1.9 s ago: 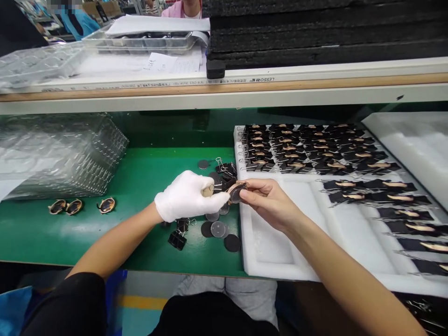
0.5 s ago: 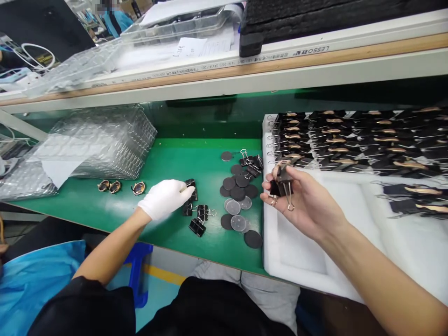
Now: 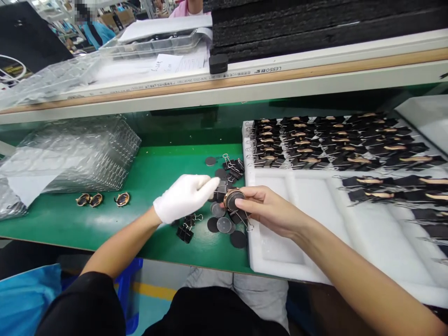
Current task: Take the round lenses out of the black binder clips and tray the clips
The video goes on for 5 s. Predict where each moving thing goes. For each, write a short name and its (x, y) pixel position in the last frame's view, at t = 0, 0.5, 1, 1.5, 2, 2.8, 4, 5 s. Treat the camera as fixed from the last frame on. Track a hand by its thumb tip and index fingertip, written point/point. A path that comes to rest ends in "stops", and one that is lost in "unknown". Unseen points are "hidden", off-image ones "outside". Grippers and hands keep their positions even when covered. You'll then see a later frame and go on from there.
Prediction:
rose-gold watch case with dark disc: (234, 200) (246, 190) (256, 191) (258, 196) (247, 182) (368, 196) hidden hidden
black binder clip: (239, 216) (250, 203) (270, 190) (272, 193) (253, 183) (393, 197) hidden hidden
black binder clip: (221, 191) (234, 182) (242, 192) (248, 196) (238, 185) (352, 197) hidden hidden
left hand: (235, 181)/(220, 200) (247, 193)/(222, 192) (246, 198)/(224, 202) (252, 200)/(233, 208) (254, 186)/(236, 199) (253, 211)/(254, 204) (184, 187)/(192, 174) (113, 199)/(104, 195)
right hand: (249, 204)/(242, 203) (258, 198)/(252, 197) (266, 197)/(266, 197) (269, 202)/(267, 203) (263, 200)/(262, 163) (416, 211)/(410, 209) (260, 199)/(256, 196) (241, 200)/(240, 197)

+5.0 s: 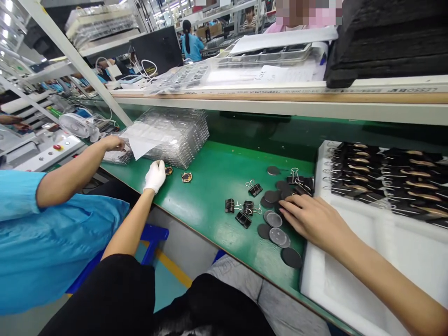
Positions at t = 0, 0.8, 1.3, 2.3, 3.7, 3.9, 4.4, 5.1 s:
rose-gold watch case: (187, 176) (187, 176) (187, 176) (230, 167) (302, 181) (304, 182) (316, 185) (315, 195)
rose-gold watch case: (169, 171) (210, 173) hidden hidden (220, 170) stops
round dark lens disc: hidden hidden (293, 188) (296, 189) (313, 180) (313, 180) (323, 182) (325, 191)
black binder clip: (255, 189) (255, 189) (255, 189) (255, 189) hidden hidden (270, 177) (312, 180)
left hand: (187, 168)/(181, 163) (241, 177)/(234, 163) (240, 177)/(229, 165) (253, 178)/(247, 173) (336, 199)/(335, 181) (330, 185)/(333, 178) (289, 180)/(273, 177) (330, 198)/(292, 184)
right hand: (301, 209)/(298, 206) (302, 202)/(289, 198) (328, 183)/(310, 187) (324, 185)/(310, 192) (342, 179)/(334, 180) (335, 184)/(330, 185) (344, 182)/(333, 184) (341, 199)/(333, 195)

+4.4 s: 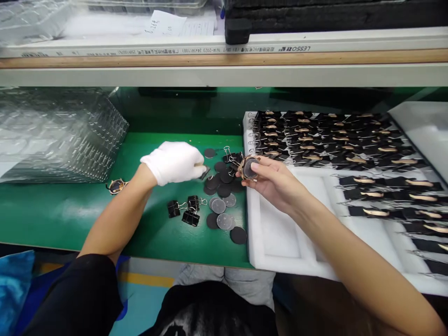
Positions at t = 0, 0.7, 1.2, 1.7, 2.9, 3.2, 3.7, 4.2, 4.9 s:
rose-gold watch case: (249, 168) (251, 178) (253, 165) (265, 153) (269, 172) (262, 176) (271, 154) (272, 173) (266, 171)
round dark lens disc: (250, 168) (252, 179) (257, 166) (265, 153) (246, 173) (251, 179) (268, 156) (265, 174) (253, 167)
black binder clip: (204, 174) (238, 170) (238, 165) (251, 162) (248, 189) (253, 189) (266, 167) (278, 173) (265, 168)
black binder clip: hidden hidden hidden hidden (238, 155) (239, 165) (239, 158) (254, 176) (242, 163)
left hand: (224, 170)/(207, 173) (258, 184)/(223, 180) (251, 177)/(226, 177) (260, 175)/(242, 186) (248, 149)/(232, 164) (249, 177)/(228, 172) (252, 168)/(234, 176) (263, 185)/(246, 193) (262, 170)/(254, 173)
right hand: (265, 165)/(259, 166) (265, 185)/(259, 181) (275, 165)/(272, 161) (281, 151)/(278, 153) (266, 174)/(260, 173) (263, 181)/(259, 177) (281, 156)/(274, 158) (276, 185)/(274, 179) (271, 189)/(265, 159)

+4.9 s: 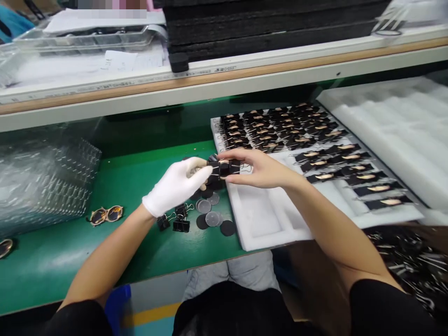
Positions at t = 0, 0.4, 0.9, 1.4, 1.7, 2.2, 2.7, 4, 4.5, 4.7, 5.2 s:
rose-gold watch case: (224, 168) (305, 177) (321, 178) hidden hidden hidden hidden hidden hidden hidden hidden
rose-gold watch case: (115, 214) (115, 214) (115, 214) (107, 224) (103, 230) (97, 237) (144, 209) (228, 150) (224, 164) (213, 181) (216, 188)
round dark lens disc: hidden hidden hidden hidden hidden hidden hidden (230, 150) (225, 165) (218, 183) (221, 190)
black binder clip: (234, 167) (321, 175) (335, 177) hidden hidden hidden hidden hidden hidden hidden hidden
black binder clip: (215, 168) (289, 181) (309, 181) hidden hidden hidden hidden hidden hidden hidden hidden
black binder clip: hidden hidden hidden hidden hidden hidden hidden hidden (205, 169) (207, 178) (210, 182)
left hand: (231, 169)/(228, 174) (237, 194)/(239, 188) (236, 199)/(237, 193) (200, 172)/(202, 166) (139, 180)/(141, 172) (142, 225)/(132, 209) (183, 200)/(177, 177) (235, 169)/(225, 166) (213, 160)/(207, 168) (217, 164)/(208, 175) (219, 178)/(198, 193)
right hand: (242, 184)/(233, 160) (323, 191)/(320, 183) (346, 188)/(345, 185) (313, 182)/(305, 174) (237, 174)/(232, 167) (224, 190)/(216, 185) (214, 193)/(210, 192) (245, 147)/(245, 144) (240, 162)/(239, 159) (233, 180)/(230, 175) (234, 191)/(230, 183)

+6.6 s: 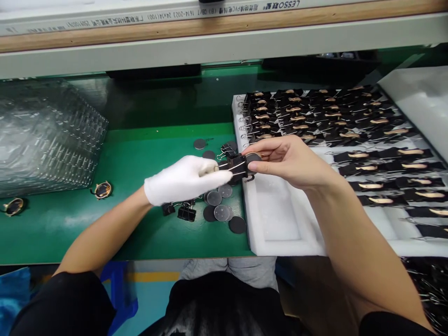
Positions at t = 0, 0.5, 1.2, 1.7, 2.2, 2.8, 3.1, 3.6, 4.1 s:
rose-gold watch case: (251, 163) (252, 149) (233, 172) (237, 172) (244, 152) (243, 155) (245, 152) (231, 162) (236, 165)
round dark lens disc: (253, 163) (253, 149) (234, 174) (239, 174) (246, 153) (244, 156) (246, 156) (231, 163) (236, 167)
black binder clip: (239, 168) (267, 136) (247, 159) (251, 157) (261, 142) (257, 145) (265, 147) (247, 163) (252, 165)
black binder clip: hidden hidden (221, 165) (224, 164) (232, 158) (232, 157) (231, 159) (218, 163) (224, 168)
left hand: (244, 173)/(223, 186) (210, 193)/(195, 196) (237, 163)/(211, 178) (238, 175)/(208, 179) (241, 172)/(221, 188) (244, 171)/(226, 189) (239, 151)/(234, 183) (239, 158)/(231, 175) (246, 168)/(238, 180)
right hand: (263, 166)/(261, 155) (267, 146)/(272, 140) (250, 179)/(249, 167) (255, 176)/(252, 162) (260, 148)/(265, 147) (255, 156)/(259, 151) (256, 165)/(261, 152) (276, 135)/(263, 130) (250, 169)/(247, 160)

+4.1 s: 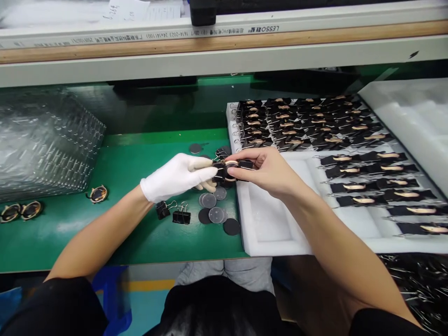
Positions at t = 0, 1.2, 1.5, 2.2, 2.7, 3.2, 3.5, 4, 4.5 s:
rose-gold watch case: (230, 169) (225, 169) (231, 173) (347, 190) hidden hidden hidden hidden hidden
rose-gold watch case: (98, 194) (98, 194) (98, 194) (98, 194) (98, 194) (98, 194) (98, 194) (98, 194) (119, 186)
rose-gold watch case: (31, 210) (31, 210) (31, 210) (31, 210) (31, 210) (31, 210) (31, 210) (78, 228) hidden
rose-gold watch case: (9, 214) (9, 214) (9, 214) (9, 214) (9, 214) (9, 214) outside (15, 230) (53, 221)
black binder clip: (245, 168) (239, 168) (247, 173) (367, 193) hidden hidden hidden hidden hidden
black binder clip: (219, 172) (215, 167) (221, 172) (330, 191) hidden hidden hidden hidden hidden
left hand: (239, 171)/(232, 183) (237, 172)/(229, 181) (240, 187)/(238, 179) (232, 195)/(240, 180) (212, 182)/(220, 163) (88, 205)/(84, 195) (34, 214)/(17, 213) (133, 208)/(111, 196) (156, 189)/(146, 173)
right hand: (243, 172)/(241, 164) (243, 181)/(243, 172) (252, 192)/(250, 185) (383, 210)/(379, 205) (379, 205)/(367, 195) (247, 222)/(249, 213) (244, 223)/(240, 212) (247, 223)/(238, 220) (221, 203)/(217, 195)

